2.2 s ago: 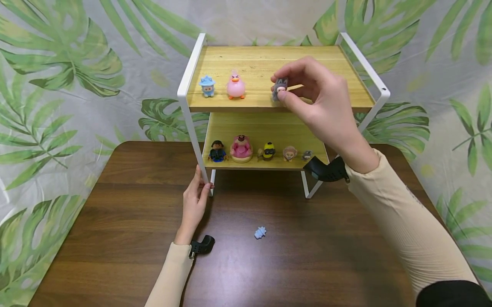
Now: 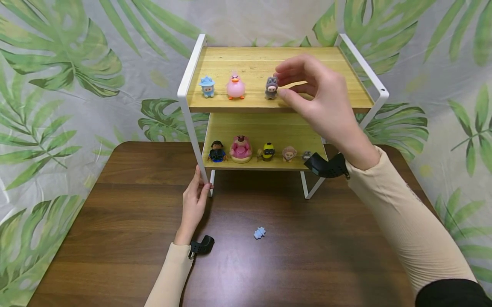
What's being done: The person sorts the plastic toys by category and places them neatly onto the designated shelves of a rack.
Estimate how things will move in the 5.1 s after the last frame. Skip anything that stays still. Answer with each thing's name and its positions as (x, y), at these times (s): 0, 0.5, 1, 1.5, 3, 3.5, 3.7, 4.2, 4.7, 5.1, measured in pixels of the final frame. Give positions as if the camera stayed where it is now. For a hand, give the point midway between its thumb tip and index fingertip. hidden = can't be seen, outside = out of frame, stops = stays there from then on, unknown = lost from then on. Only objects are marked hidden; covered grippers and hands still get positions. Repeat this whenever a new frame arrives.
right hand: (281, 82) (300, 89) (308, 109) (302, 135) (274, 194) (270, 210) (268, 217) (263, 231) stops

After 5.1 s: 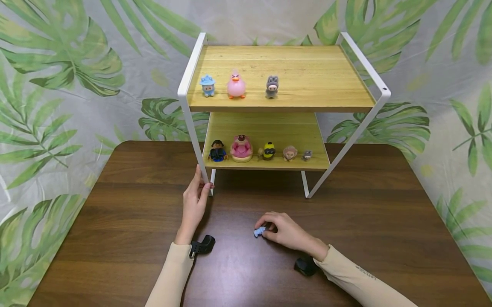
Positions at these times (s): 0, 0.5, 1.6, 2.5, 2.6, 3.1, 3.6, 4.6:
light blue figurine: (260, 231) (263, 226) (273, 210) (288, 191) (290, 188) (296, 177) (302, 166) (314, 139)
right hand: (261, 229) (264, 223) (273, 208) (288, 189) (291, 186) (297, 177) (303, 167) (316, 137)

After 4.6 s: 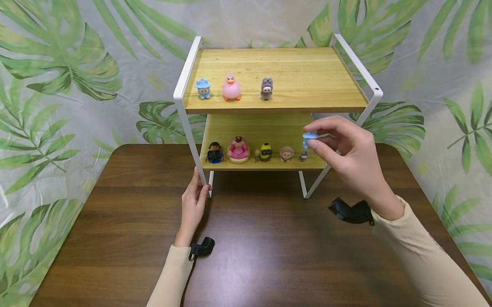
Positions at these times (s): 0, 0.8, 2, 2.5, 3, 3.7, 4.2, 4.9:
light blue figurine: (309, 139) (318, 110) (311, 88) stops
right hand: (311, 138) (319, 109) (311, 85) (309, 85) (309, 85) (325, 89) (340, 109) (342, 142)

